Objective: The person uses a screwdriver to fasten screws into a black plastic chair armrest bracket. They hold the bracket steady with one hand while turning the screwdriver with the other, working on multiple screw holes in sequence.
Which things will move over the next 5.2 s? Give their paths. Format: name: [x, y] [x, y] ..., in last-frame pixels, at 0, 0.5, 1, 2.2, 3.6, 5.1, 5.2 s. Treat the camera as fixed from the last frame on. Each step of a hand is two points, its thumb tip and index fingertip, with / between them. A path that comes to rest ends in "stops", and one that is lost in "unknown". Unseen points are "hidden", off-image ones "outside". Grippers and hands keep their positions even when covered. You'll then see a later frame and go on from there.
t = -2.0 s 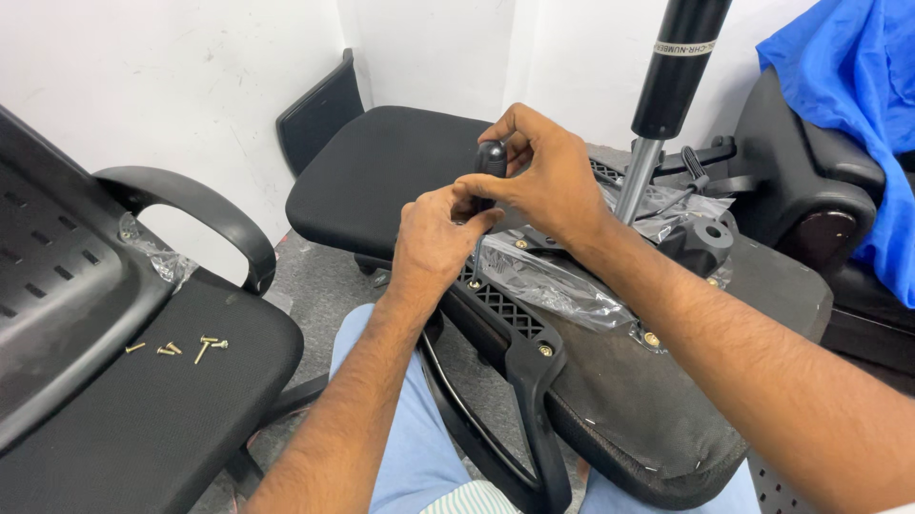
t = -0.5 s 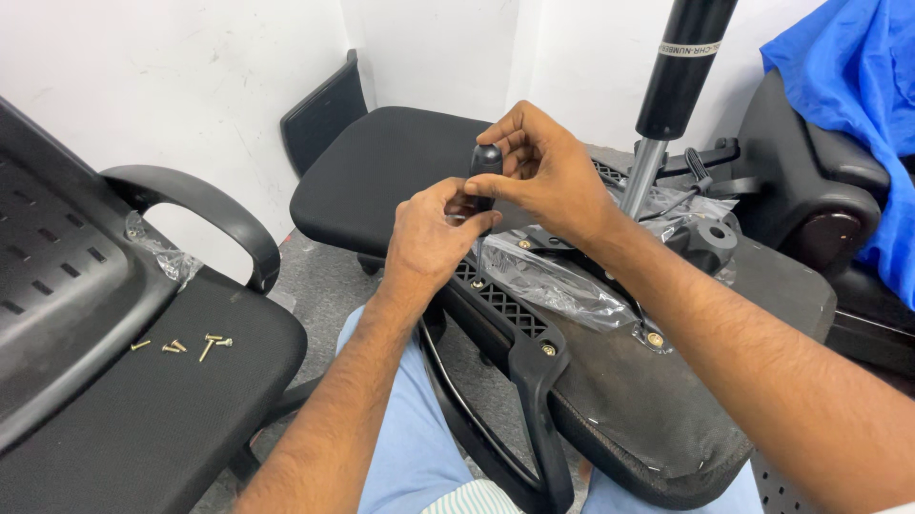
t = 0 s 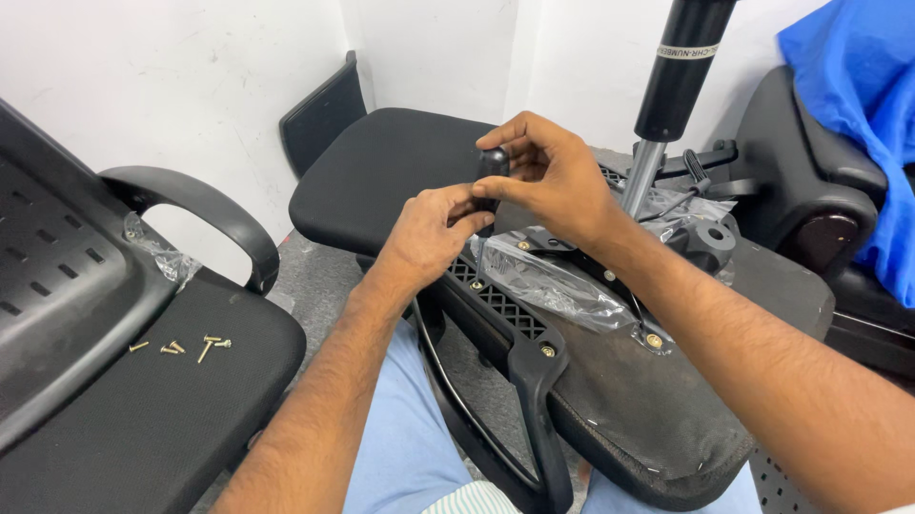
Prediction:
left hand: [492, 221]/[492, 209] [494, 215]/[486, 196] [506, 222]/[476, 187] [500, 220]/[494, 166] [490, 218]/[487, 199] stops
right hand: [478, 188]/[483, 151] [490, 190]/[483, 147] [478, 203]/[490, 150] [482, 191]/[499, 151] [491, 194]/[492, 149] [479, 195]/[501, 148] [474, 194]/[504, 147]

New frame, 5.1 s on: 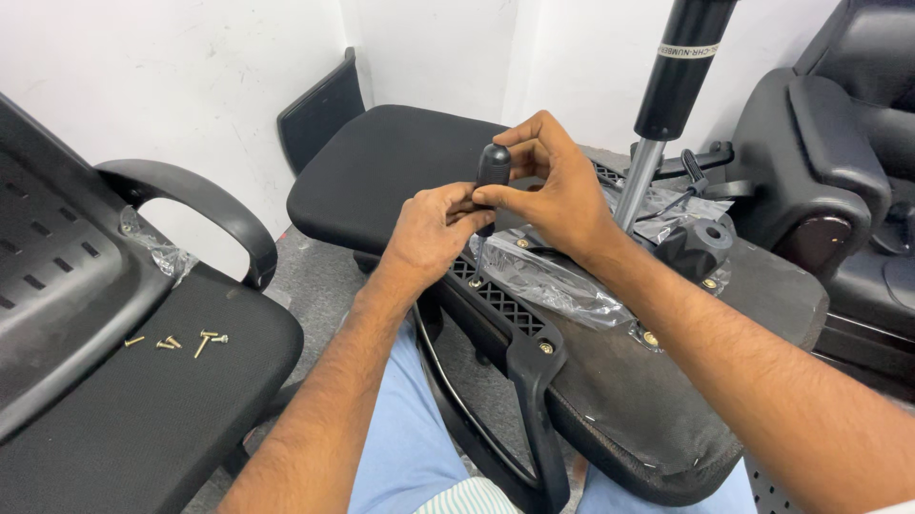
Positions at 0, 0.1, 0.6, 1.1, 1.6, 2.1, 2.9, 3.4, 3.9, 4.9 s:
right hand: [478, 194]/[500, 148] [473, 193]/[504, 147] [479, 202]/[480, 148] [486, 206]/[476, 148] [485, 198]/[512, 161] [494, 187]/[487, 128] [477, 192]/[490, 152] [488, 192]/[472, 147] [484, 196]/[483, 146] [486, 186]/[473, 144]

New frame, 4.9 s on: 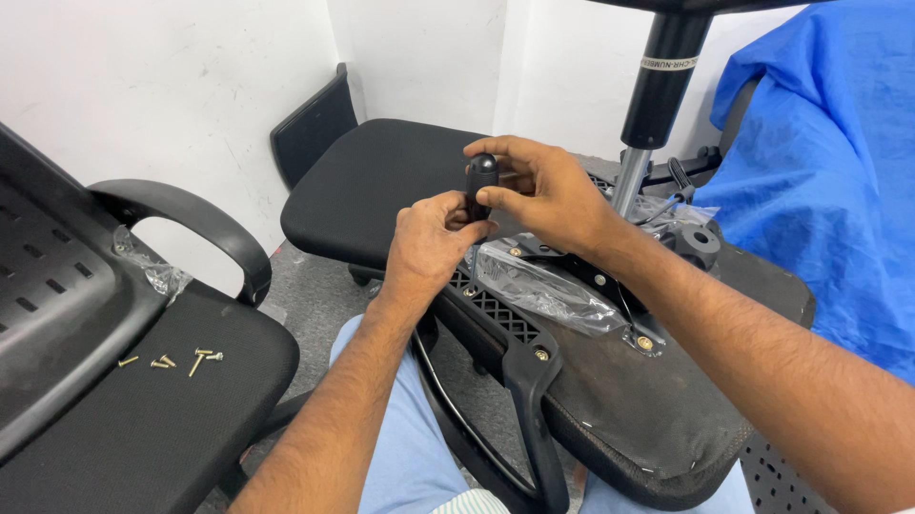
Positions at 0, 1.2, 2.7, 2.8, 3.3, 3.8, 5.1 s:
right hand: [484, 196]/[470, 155] [478, 201]/[477, 163] [481, 198]/[469, 160] [480, 199]/[470, 161] [473, 204]/[474, 167] [464, 209]/[476, 170] [474, 203]/[457, 165]

